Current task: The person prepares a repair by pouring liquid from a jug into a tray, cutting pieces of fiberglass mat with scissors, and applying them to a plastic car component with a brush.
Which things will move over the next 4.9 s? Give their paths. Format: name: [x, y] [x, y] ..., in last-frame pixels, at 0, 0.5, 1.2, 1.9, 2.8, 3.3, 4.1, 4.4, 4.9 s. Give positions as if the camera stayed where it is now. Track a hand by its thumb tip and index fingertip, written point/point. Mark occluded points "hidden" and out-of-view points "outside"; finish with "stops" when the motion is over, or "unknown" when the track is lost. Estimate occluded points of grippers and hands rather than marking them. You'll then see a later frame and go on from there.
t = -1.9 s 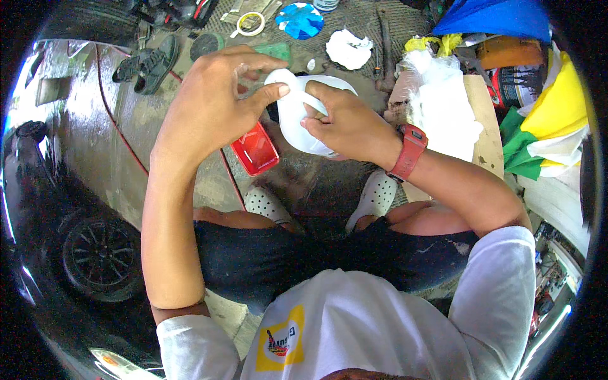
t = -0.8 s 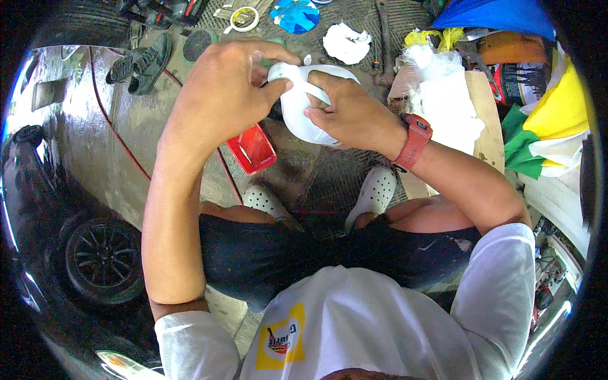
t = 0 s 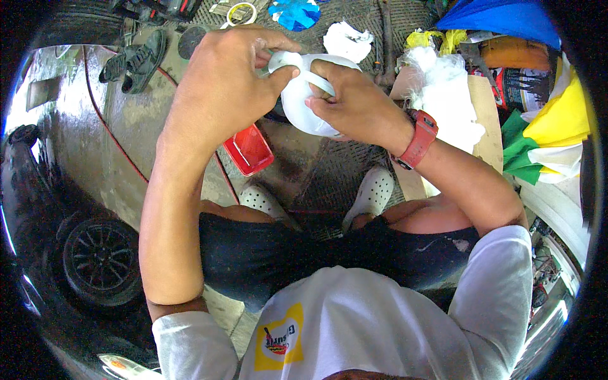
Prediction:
translucent plastic jug: [315, 97] [360, 25] outside hidden [371, 17] stops
white jug cap: [281, 63] outside outside hidden hidden hidden hidden hidden hidden
small bottle with yellow label: hidden hidden hidden hidden hidden hidden hidden [472, 181] [492, 96]
black and red brush: hidden hidden hidden hidden hidden [493, 92] [489, 150] [487, 160] [452, 131]
left hand: [286, 69]/[286, 49] [267, 37]/outside [214, 79]/[206, 46] [236, 88]/[233, 59] [251, 97]/[245, 65] [274, 115]/[277, 84] [223, 126]/[224, 115] [221, 124]/[219, 118] [225, 132]/[219, 130]
right hand: [312, 98]/[306, 68] outside outside [392, 31]/[399, 31] [352, 121]/[347, 113] [499, 48]/[494, 51] [464, 178]/[468, 171] [480, 182]/[483, 174] [531, 122]/[531, 101]

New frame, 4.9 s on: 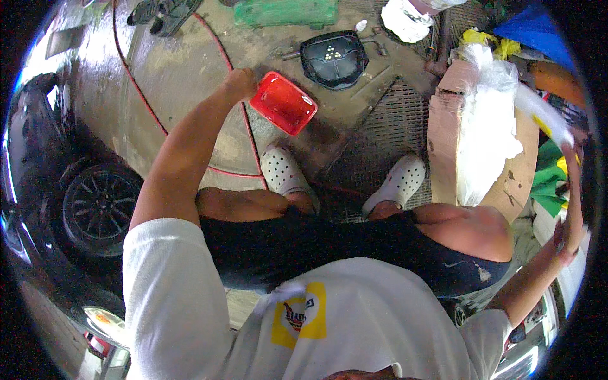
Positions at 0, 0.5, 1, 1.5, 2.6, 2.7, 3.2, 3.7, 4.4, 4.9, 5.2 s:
small bottle with yellow label: [541, 114] [334, 53] [315, 48] [321, 49] [262, 81] [259, 96] [262, 97] [260, 97] [263, 96] [258, 98] [251, 103]
small white bottle cap: hidden [362, 35] [339, 33] hidden [400, 96] [396, 112] stops
black and red brush: [494, 137] [403, 40] [357, 15] [348, 16] [377, 100] [378, 104] [358, 75] [324, 60] [326, 57] [408, 59] [404, 56]
left hand: [256, 87]/[250, 84] [285, 52]/[279, 40] [320, 67]/[319, 40] [322, 71]/[324, 43] [266, 100]/[267, 74] [263, 113]/[262, 88] [266, 115]/[266, 94] [263, 112]/[262, 92] [263, 111]/[263, 91] [261, 113]/[261, 92] [252, 116]/[253, 95]
right hand: [571, 152]/[575, 132] [363, 36]/[374, 28] [341, 31]/[351, 27] [343, 38]/[350, 16] [405, 93]/[391, 81] [403, 107]/[389, 99] [369, 82]/[355, 63] [342, 79]/[342, 63] [345, 77]/[343, 65] [423, 69]/[415, 46] [417, 69]/[416, 59]

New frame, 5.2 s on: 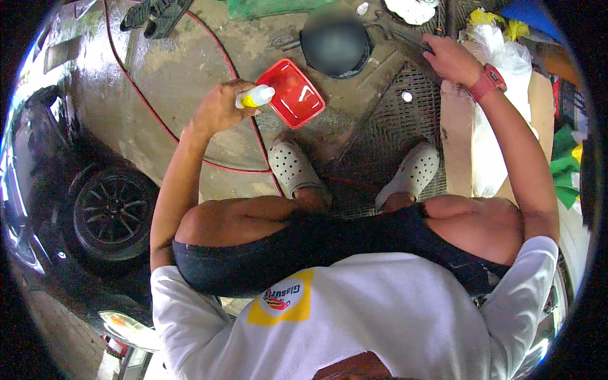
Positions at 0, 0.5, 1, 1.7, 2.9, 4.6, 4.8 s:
small bottle with yellow label: [254, 97] [250, 98] [237, 53] [247, 60] [272, 50] stops
black and red brush: [410, 39] [407, 23] [422, 31] [422, 113] [435, 123] stops
white plastic bag: [494, 138] [494, 138] [494, 138] [494, 138] [531, 178] [537, 172] [542, 178]
large white fiberglass mat: [499, 52] [499, 52] [499, 52] [499, 52] [499, 52] [499, 52] [499, 98]
left hand: [255, 111]/[255, 89] [254, 115]/[257, 91] [250, 66]/[239, 50] [251, 71]/[244, 43] [458, 122]/[469, 113] [502, 84]/[507, 54] [489, 48]/[478, 16]
right hand: [426, 53]/[424, 42] [407, 37]/[416, 45] [404, 16]/[421, 35] [425, 132]/[415, 113] [550, 192]/[548, 189] [527, 182]/[531, 185] [535, 200]/[537, 202]

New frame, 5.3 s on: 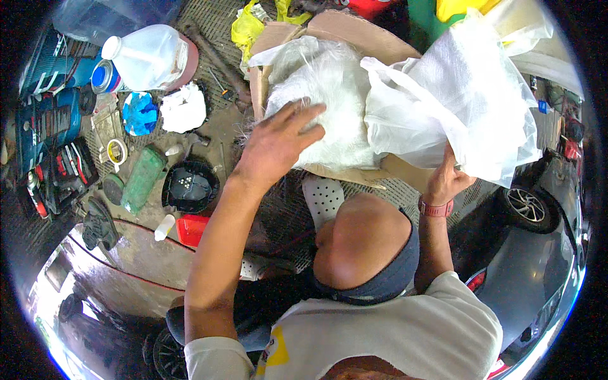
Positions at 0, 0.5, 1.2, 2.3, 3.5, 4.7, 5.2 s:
white plastic bag: [451, 104] [445, 118] [385, 92] [383, 68] stops
large white fiberglass mat: [321, 104] [317, 106] [285, 98] [289, 107] [284, 124] [201, 201] [201, 201]
fluffy fiberglass piece: hidden hidden hidden hidden hidden [181, 98] [54, 176]
left hand: [298, 135]/[312, 129] [268, 131]/[274, 120] [231, 84]/[220, 74] [272, 49]/[263, 42] [280, 47]/[265, 52] [136, 76]/[155, 73] unknown
right hand: [454, 142]/[462, 135] [443, 153]/[452, 145] [373, 156]/[372, 128] [333, 85]/[333, 75] [288, 69]/[295, 67] [331, 62]/[342, 35] unknown

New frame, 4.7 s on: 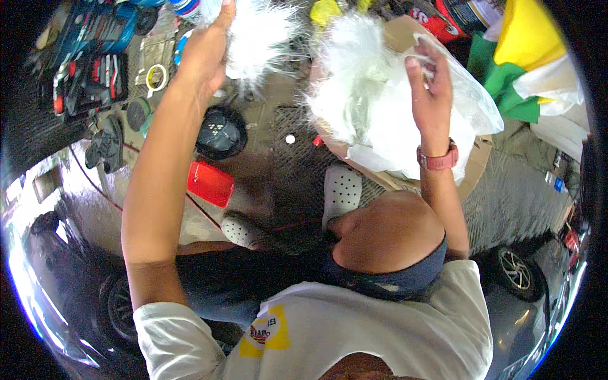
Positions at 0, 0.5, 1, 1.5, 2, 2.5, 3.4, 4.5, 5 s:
fluffy fiberglass piece: [258, 40] [116, 24] [81, 145] [127, 151] [150, 151] [166, 147] [170, 148] [194, 79] [201, 153]
small fiberglass tuft: hidden hidden hidden hidden hidden hidden hidden [156, 126] [196, 135]

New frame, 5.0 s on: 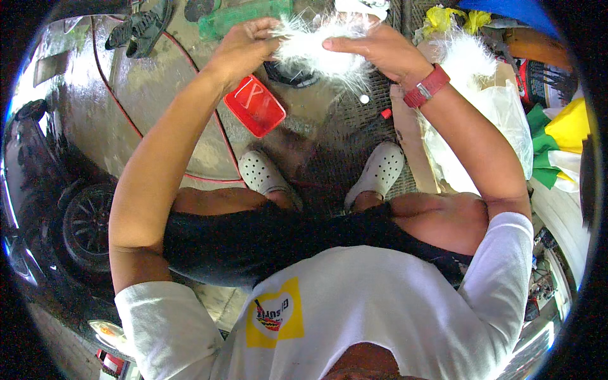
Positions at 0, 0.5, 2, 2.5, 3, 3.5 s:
small bottle with yellow label: [223, 71] [223, 71] [223, 71] [223, 71] [213, 73] [232, 144]
fluffy fiberglass piece: [337, 52] [358, 57] [364, 104] stops
left hand: [288, 38]/[282, 26] [282, 27]/[278, 20] [231, 128]/[229, 120] [206, 122]/[188, 112] [230, 75]/[218, 65] [245, 150]/[238, 137]
right hand: [323, 43]/[319, 32] [339, 44]/[335, 29] [371, 67]/[366, 43] [370, 18]/outside [369, 69]/[361, 47] [342, 80]/[336, 61]

